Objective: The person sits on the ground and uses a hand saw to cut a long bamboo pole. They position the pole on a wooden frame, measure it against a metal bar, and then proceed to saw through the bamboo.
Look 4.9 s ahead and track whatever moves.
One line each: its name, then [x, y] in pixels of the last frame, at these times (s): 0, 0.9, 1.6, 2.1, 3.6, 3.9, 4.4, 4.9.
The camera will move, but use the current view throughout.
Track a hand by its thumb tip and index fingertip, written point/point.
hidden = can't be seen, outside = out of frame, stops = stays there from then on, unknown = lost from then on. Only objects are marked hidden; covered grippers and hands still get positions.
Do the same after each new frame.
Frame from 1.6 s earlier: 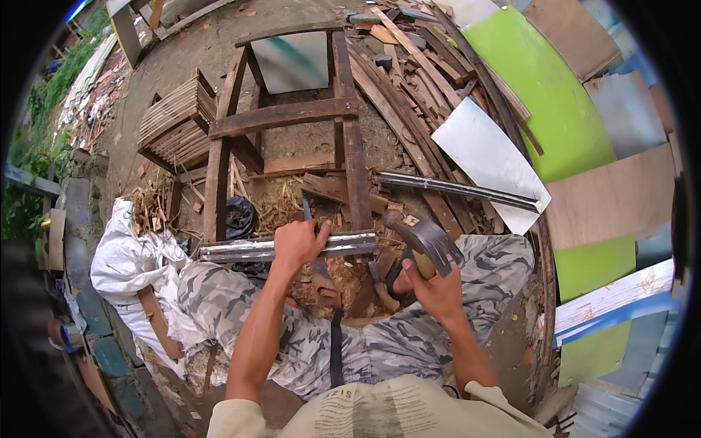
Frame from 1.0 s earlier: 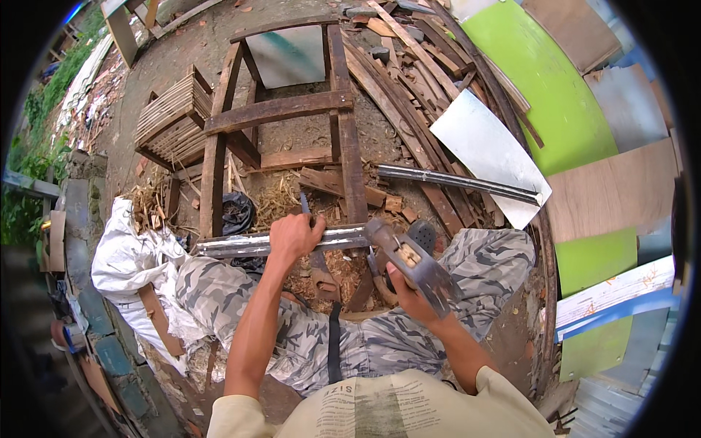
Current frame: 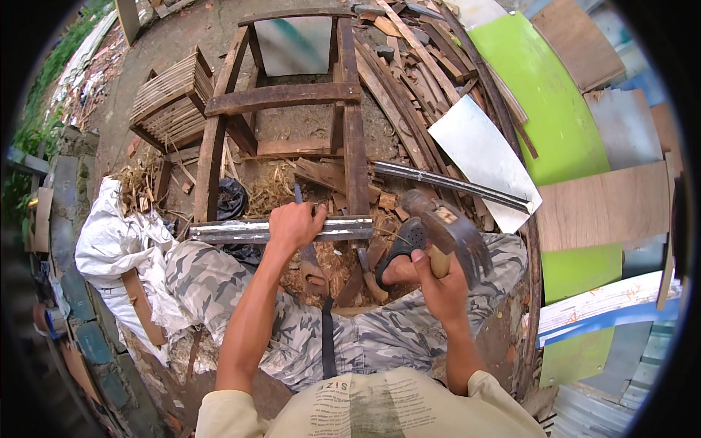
wooden chair frame with metal rail: [285, 120] [285, 120] [285, 120] [285, 120] [283, 120] [282, 119] [283, 107] [293, 36]
claw hammer: [441, 243] [393, 231] [366, 238] [390, 204] [393, 237] [390, 231] [395, 224] [400, 216]
left hand: [324, 208]/[306, 220] [320, 202]/[311, 206] [260, 198]/[256, 196] [309, 217]/[280, 218] [260, 217]/[272, 211] [266, 218]/[270, 217] [233, 196]/[254, 185] outside
right hand: [417, 253]/[420, 256] [386, 255]/[396, 256] [360, 260]/[373, 256] [384, 226]/[394, 222] [390, 247]/[403, 249] [387, 240]/[400, 243] [397, 218]/[408, 222] [396, 225]/[400, 229]

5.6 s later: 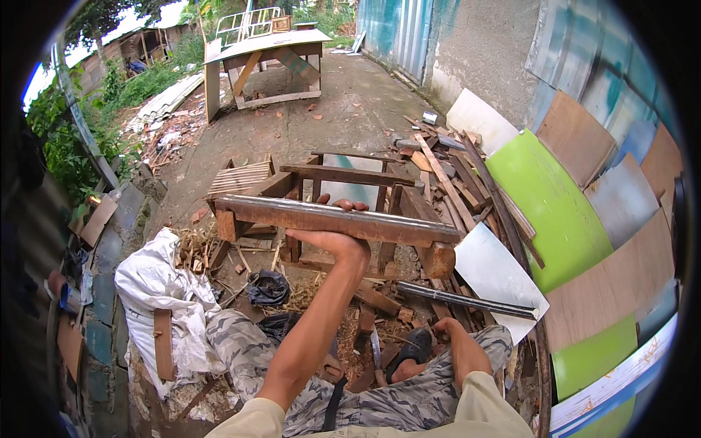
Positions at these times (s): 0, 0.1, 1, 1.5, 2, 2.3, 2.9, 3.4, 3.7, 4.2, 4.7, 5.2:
wooden chair frame with metal rail: [340, 203] [361, 205] [339, 195] [361, 148] [369, 143] [369, 143] [358, 165] [358, 157] [357, 162] [352, 169] [357, 182] [362, 178]
claw hammer: [436, 326] [452, 332] hidden hidden hidden hidden hidden hidden hidden hidden hidden hidden
left hand: [280, 237]/[326, 196] [299, 248]/[344, 208] [268, 205]/[321, 175] [348, 161]/[337, 164] [346, 226]/[330, 202] [338, 225]/[334, 209] [345, 249]/[335, 233] [356, 193]/[337, 174] [295, 165]/[281, 164] [284, 189]/[300, 188] [281, 208]/[297, 207] [302, 170]/[298, 177]
right hand: [433, 333]/[434, 333] [451, 338]/[455, 336] [401, 239]/[432, 203] [424, 120]/[446, 107] [387, 208]/[416, 204] [399, 208]/[419, 204] [411, 213]/[425, 211] [404, 165]/[426, 166] [424, 171]/[425, 180] [430, 173]/[420, 180] [446, 193]/[436, 198] [431, 179]/[439, 174]

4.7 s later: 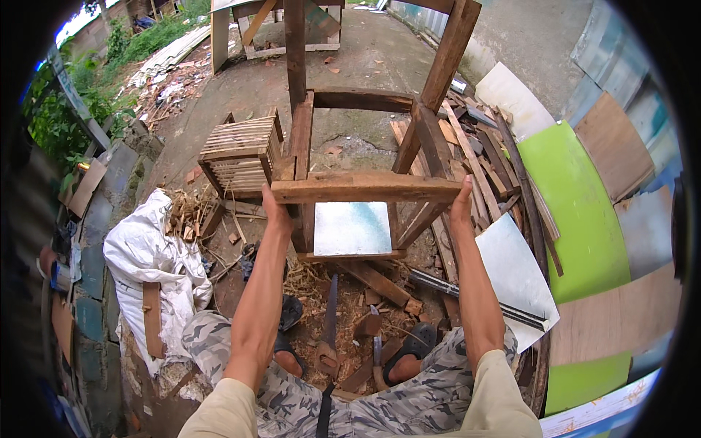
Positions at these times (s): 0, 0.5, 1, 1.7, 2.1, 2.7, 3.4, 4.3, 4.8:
left hand: [265, 176]/[285, 174] [291, 132]/[287, 139] [277, 133]/[294, 146] [274, 135]/[297, 154] [281, 136]/[306, 153] [284, 138]/[306, 154] [257, 138]/[285, 159] [246, 152]/[270, 158] [276, 140]/[271, 139]
right hand: [470, 177]/[454, 179] [455, 158]/[463, 153] [451, 145]/[447, 148] [479, 163]/[450, 163] [471, 158]/[453, 163] [473, 169]/[460, 169] [456, 180]/[444, 182] [462, 172]/[449, 175] [467, 158]/[453, 167]

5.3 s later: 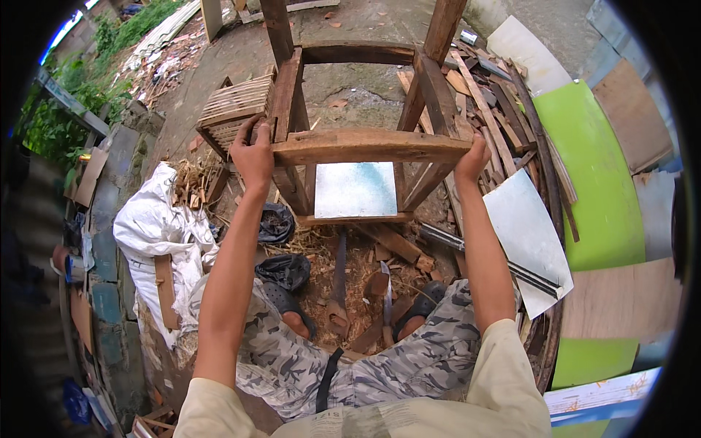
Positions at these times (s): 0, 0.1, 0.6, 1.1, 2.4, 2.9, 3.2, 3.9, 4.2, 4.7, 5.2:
wooden chair frame with metal rail: [359, 109] [362, 111] [367, 115] [365, 115] [362, 125] stops
machete with wooden handle: [387, 302] [387, 302] [387, 302] [387, 302] [387, 302] [387, 302] [387, 302] [387, 302] [385, 301] [389, 291] [459, 272]
light brown wooden block: [392, 241] [392, 241] [394, 240] [393, 242] [462, 269] [464, 276] stops
dark brown wooden beam: [376, 287] [376, 287] [376, 287] [376, 287] [376, 287] [377, 281] [388, 280] [430, 264] stops
left hand: [263, 123]/[259, 118] [264, 128]/[260, 122] [257, 129]/[257, 119] [247, 136]/[254, 123] [249, 130]/[247, 119] [255, 129]/[253, 118] [253, 130]/[253, 118] [260, 139]/[258, 133] [325, 250]/[315, 248] [348, 317]/[326, 317] [356, 316]/[344, 320]
right hand: [480, 134]/[465, 132] [477, 138]/[463, 137] [400, 243]/[413, 237] [405, 253]/[408, 241] [483, 291]/[490, 284] [377, 271]/[403, 260] [398, 274]/[410, 272] [449, 287]/[462, 287] [378, 321]/[385, 325] [383, 319]/[392, 323] [456, 289]/[465, 306]

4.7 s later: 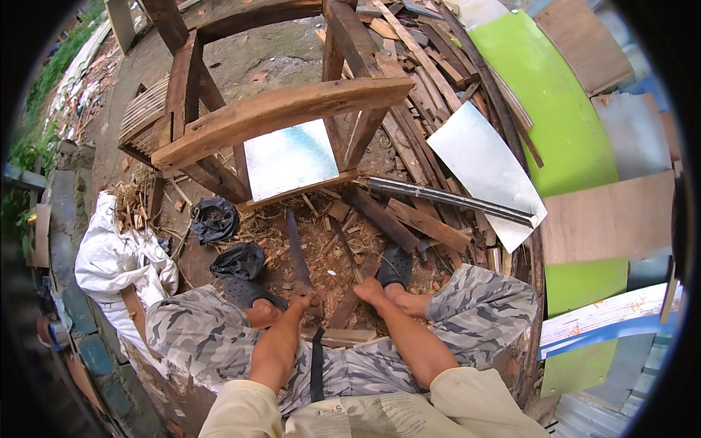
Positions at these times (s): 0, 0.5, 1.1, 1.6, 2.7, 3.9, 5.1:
wooden chair frame with metal rail: [274, 96] [274, 96] [274, 96] [274, 96] [274, 96] [274, 96] [267, 82]
claw hammer: hidden hidden hidden [460, 280] [452, 297] hidden hidden
hand saw with wooden handle: [298, 261] [305, 254] [366, 255] [442, 237] [449, 260] hidden hidden
machete with wooden handle: [349, 257] [416, 221] [447, 231] hidden hidden hidden hidden
light brown wooden block: [428, 226] [428, 226] [428, 226] [428, 226] [428, 226] [428, 225] [414, 242]
dark brown wooden beam: [381, 219] [381, 219] [381, 219] [381, 219] [381, 219] [394, 213] [443, 231]
left hand: [318, 293]/[298, 299] [325, 291]/[315, 299] [372, 275]/[371, 289] [448, 261]/[432, 272] [440, 285]/[437, 292] [339, 268]/[339, 271] [176, 104]/[132, 120]
right hand: [353, 287]/[363, 288] [418, 239]/[434, 254] [463, 250]/[467, 254] [470, 284]/[477, 295] [463, 304]/[466, 298] [416, 219]/[420, 224] [405, 74]/[409, 77]

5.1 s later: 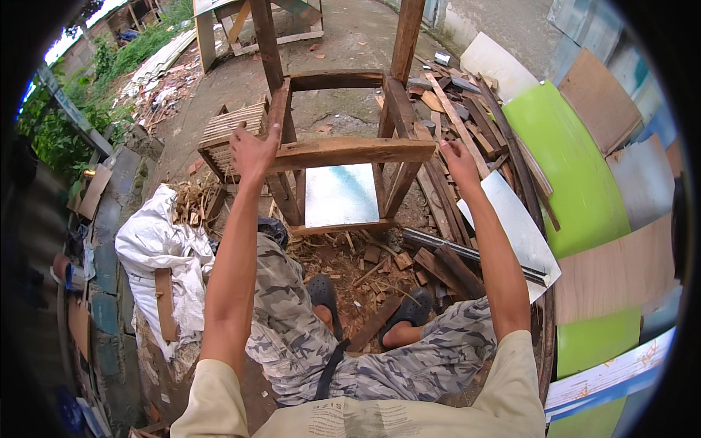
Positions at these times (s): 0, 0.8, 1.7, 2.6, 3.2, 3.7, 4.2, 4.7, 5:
wooden chair frame with metal rail: [342, 131] [334, 108] [336, 97] [336, 97] [342, 99] [346, 154] [352, 209] [354, 189] [350, 182]
left hand: [276, 127]/[237, 126] [283, 126]/[257, 129] [280, 126]/[253, 122] [286, 168]/[259, 163] [291, 166]/[258, 169] [208, 133]/[256, 127] [220, 191]/[259, 183] [242, 179]/[273, 181] [241, 164]/[270, 169]
right hand: [441, 141]/[447, 144] [393, 122]/[398, 122] [396, 129]/[411, 128] [411, 165]/[416, 168] [416, 173]/[428, 177] [417, 228]/[418, 229] [520, 216]/[487, 201] [504, 220]/[477, 180] [488, 163]/[464, 167]

